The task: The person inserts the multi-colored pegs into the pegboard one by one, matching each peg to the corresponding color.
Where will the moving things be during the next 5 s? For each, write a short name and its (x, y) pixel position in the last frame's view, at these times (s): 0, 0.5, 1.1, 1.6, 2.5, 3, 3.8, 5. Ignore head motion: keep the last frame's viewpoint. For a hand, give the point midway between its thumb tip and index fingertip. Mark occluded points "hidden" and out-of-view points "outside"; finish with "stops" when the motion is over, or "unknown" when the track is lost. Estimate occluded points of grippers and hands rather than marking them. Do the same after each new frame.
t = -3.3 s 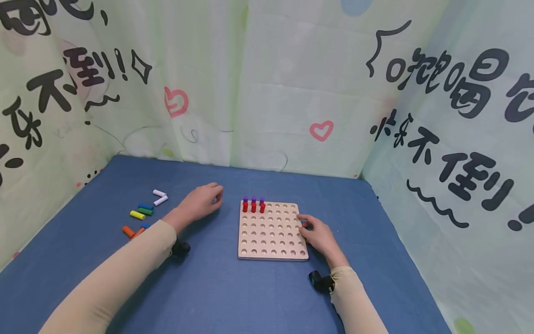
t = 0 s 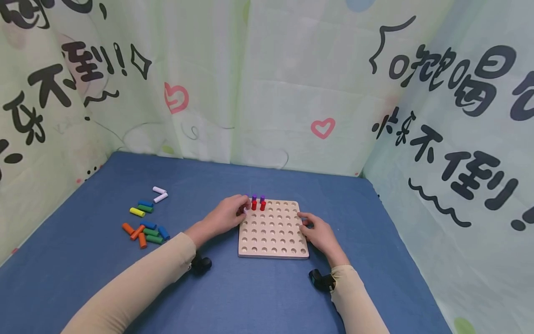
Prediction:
white peg: (161, 197) (161, 197) (161, 197) (162, 197) (164, 196) (176, 194) (213, 195) (247, 200)
left hand: (255, 211) (250, 210) (221, 201) (198, 196) (176, 195) (189, 193) (219, 194) (253, 194)

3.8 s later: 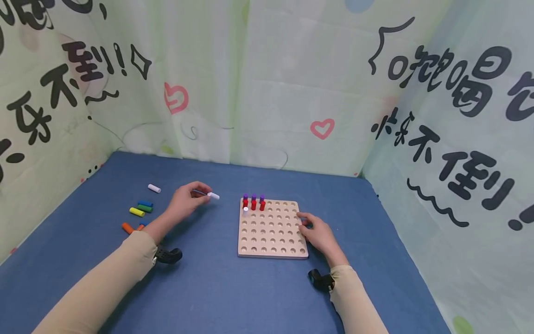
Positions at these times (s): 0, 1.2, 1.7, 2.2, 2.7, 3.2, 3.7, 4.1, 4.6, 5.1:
white peg: (213, 195) (246, 200) (252, 206) (254, 210) stops
left hand: (218, 194) (253, 194) (258, 199) (263, 205) (262, 207) (262, 210) (257, 207) (248, 205) (230, 200) (211, 193)

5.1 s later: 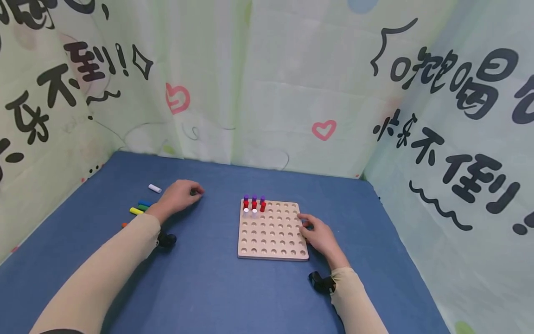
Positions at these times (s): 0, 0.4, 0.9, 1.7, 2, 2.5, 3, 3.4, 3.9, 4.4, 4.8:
white peg: (154, 188) (154, 188) hidden hidden (165, 190) (177, 188) (188, 184) (200, 185) (222, 188) (241, 196) (254, 199)
left hand: (212, 194) (199, 193) (186, 188) (171, 190) (174, 190) (187, 188) (201, 183) (212, 183) (233, 185) (251, 193) (264, 196)

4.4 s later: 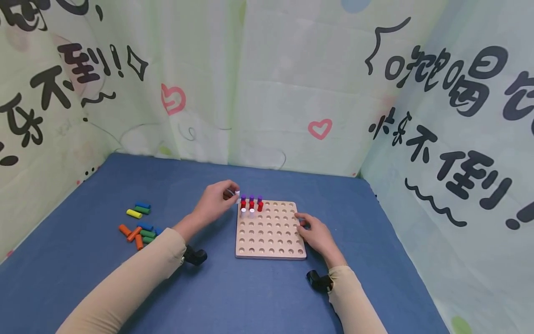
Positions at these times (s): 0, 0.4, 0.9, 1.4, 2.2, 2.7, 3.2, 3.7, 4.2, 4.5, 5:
white peg: (238, 196) (251, 199) (259, 206) (260, 211) stops
left hand: (248, 192) (261, 196) (268, 202) (270, 209) (265, 208) (254, 206) (239, 211) (226, 217) (212, 226) (201, 229) (188, 231)

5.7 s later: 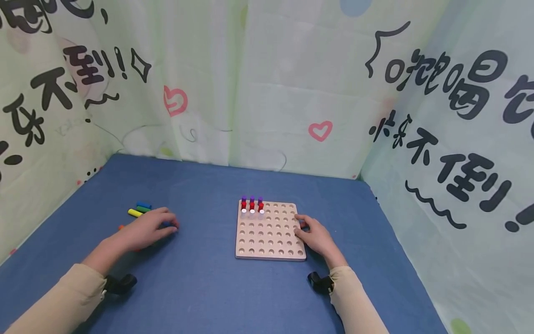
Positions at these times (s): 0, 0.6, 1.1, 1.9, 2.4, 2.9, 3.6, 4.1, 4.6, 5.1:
blue peg: (169, 225) (188, 221) (208, 217) (238, 218) (242, 220) stops
left hand: (187, 229) (203, 214) (222, 216) (248, 216) (252, 218) (253, 218) (249, 219) (239, 225) (220, 232) (194, 230)

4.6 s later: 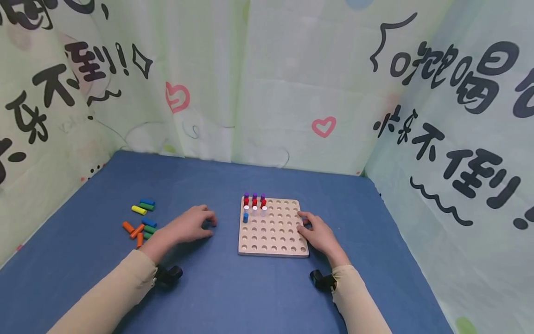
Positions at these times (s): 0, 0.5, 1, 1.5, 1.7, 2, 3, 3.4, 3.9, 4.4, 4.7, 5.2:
blue peg: (149, 223) hidden hidden hidden (159, 216) (168, 214) (193, 204) (205, 200) (225, 204) (242, 207) (250, 210) (254, 216)
left hand: (223, 228) (197, 227) (179, 223) (173, 223) (178, 220) (183, 218) (206, 203) (217, 198) (235, 200) (249, 203) (255, 204) (261, 213)

